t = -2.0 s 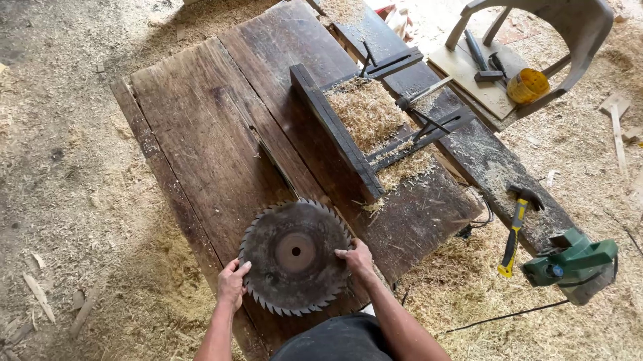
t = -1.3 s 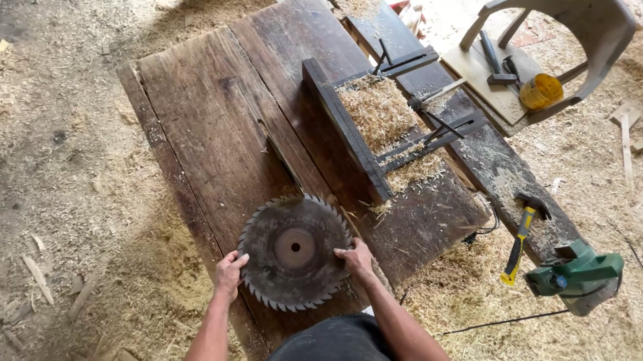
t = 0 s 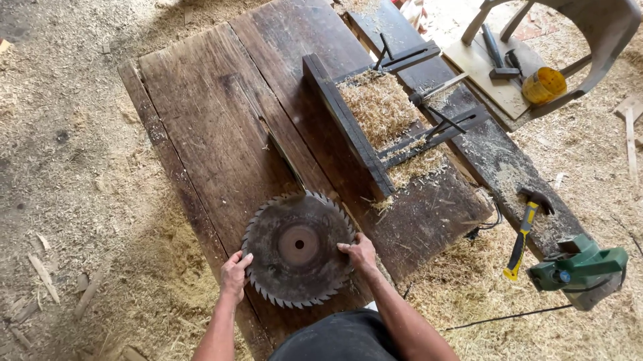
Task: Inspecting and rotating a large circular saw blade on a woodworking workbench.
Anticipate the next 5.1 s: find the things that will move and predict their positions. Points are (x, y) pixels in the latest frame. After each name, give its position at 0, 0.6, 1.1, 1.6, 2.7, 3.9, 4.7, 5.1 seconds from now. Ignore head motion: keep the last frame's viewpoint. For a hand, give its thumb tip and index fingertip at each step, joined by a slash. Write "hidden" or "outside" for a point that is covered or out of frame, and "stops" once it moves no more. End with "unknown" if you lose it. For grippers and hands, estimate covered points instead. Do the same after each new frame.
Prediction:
left hand: (251, 256)/(251, 250) (253, 259)/(253, 254) (254, 259)/(253, 254) (254, 254)/(256, 261) (255, 252)/(255, 250) (261, 245)/(260, 246) (255, 248)/(256, 246) (260, 254)/(261, 254)

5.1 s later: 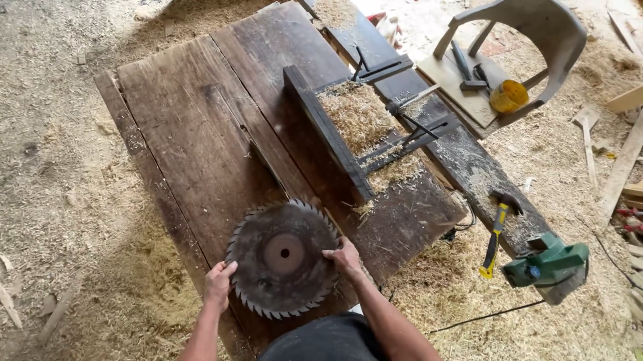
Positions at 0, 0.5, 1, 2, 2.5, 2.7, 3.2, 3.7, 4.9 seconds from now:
left hand: (236, 261)/(237, 261) (238, 261)/(240, 262) (237, 263)/(236, 271) (235, 261)/(235, 261) (231, 259)/(232, 258) (234, 257)/(235, 255) (237, 248)/(235, 247) (235, 252)/(231, 249) (236, 257)/(233, 254)

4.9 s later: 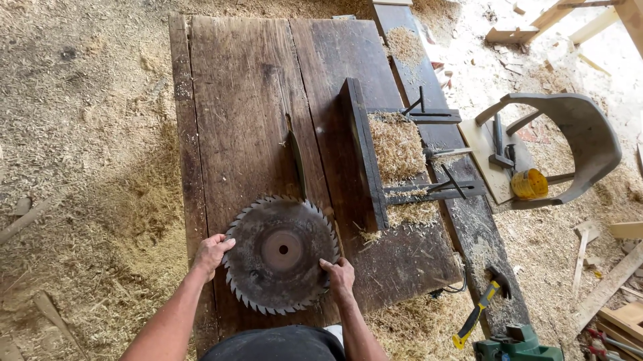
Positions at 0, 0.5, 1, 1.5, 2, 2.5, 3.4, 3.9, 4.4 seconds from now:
large circular saw blade: (283, 252) (285, 258) (285, 261) (283, 256) (283, 253) (281, 251) (283, 252) (283, 254) (305, 250)
left hand: (235, 241)/(232, 237) (237, 246)/(235, 244) (237, 254)/(227, 242) (238, 249)/(235, 241) (237, 244)/(236, 240) (235, 241)/(233, 236) (237, 242)/(236, 238) (237, 246)/(236, 242) (269, 236)/(268, 234)
right hand: (322, 260)/(331, 269) (324, 266)/(332, 272) (330, 269)/(333, 270) (324, 270)/(338, 265) (323, 264)/(338, 260) (320, 264)/(332, 262) (322, 263)/(334, 260) (324, 266)/(338, 261) (335, 262)/(335, 260)

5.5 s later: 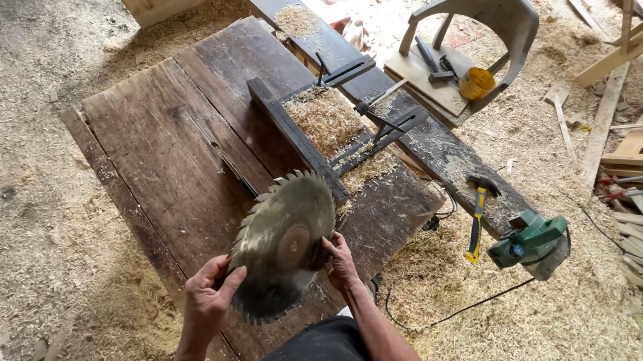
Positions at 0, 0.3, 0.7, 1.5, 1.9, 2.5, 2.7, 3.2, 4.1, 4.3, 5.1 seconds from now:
large circular saw blade: (287, 246) (283, 249) (222, 276) (210, 296) (223, 285) (227, 264) (227, 260) (230, 256) (207, 285) (197, 296) (220, 276)
left hand: (240, 269)/(242, 259) (228, 278)/(231, 268) (119, 318)/(114, 306) (136, 314)/(139, 303) (165, 282)/(166, 273) (175, 246)/(176, 237) (178, 239)/(178, 231) (182, 230)/(182, 223) (130, 313)/(132, 295) (110, 337)/(102, 328) (164, 281)/(159, 257)
right hand: (325, 237)/(325, 230) (325, 237)/(327, 230) (308, 265)/(311, 249) (267, 281)/(269, 267) (258, 293)/(282, 259) (257, 279)/(284, 254) (257, 277)/(283, 254) (258, 273)/(285, 254) (268, 287)/(282, 244) (264, 289)/(274, 247) (253, 295)/(279, 252)

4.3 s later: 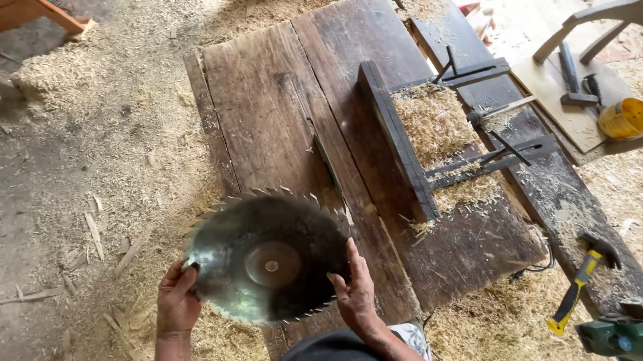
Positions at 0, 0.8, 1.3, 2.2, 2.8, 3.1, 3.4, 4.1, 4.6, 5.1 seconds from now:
large circular saw blade: (269, 261) (290, 245) (300, 235) (302, 229) (279, 264) (280, 255) (294, 249) (301, 239) (302, 234) (303, 233)
left hand: (191, 272)/(187, 262) (244, 238)/(241, 212) (257, 215)/(255, 193) (265, 203)/(266, 183) (215, 266)/(212, 246) (219, 262)/(219, 249) (242, 252)/(242, 234) (259, 233)/(255, 206) (261, 223)/(260, 198) (265, 218)/(263, 193)
right hand: (332, 274)/(353, 238) (316, 272)/(347, 235) (321, 265)/(347, 237) (322, 261)/(345, 236) (350, 267)/(352, 253) (338, 267)/(349, 246) (325, 264)/(359, 234) (326, 256)/(351, 236) stops

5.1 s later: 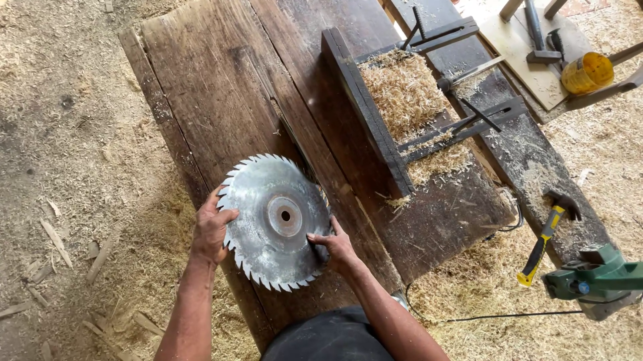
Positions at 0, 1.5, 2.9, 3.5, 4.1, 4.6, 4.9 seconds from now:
large circular saw blade: (280, 220) (282, 216) (275, 236) (279, 223) (283, 220) stops
left hand: (236, 211)/(232, 183) (236, 213)/(231, 182) (225, 243)/(221, 223) (232, 221)/(231, 199) (238, 217)/(236, 195) (239, 215)/(236, 193) (238, 209)/(233, 189)
right hand: (309, 236)/(331, 217) (311, 233)/(334, 212) (314, 236)/(338, 217) (314, 230)/(334, 218) (317, 228)/(335, 217) stops

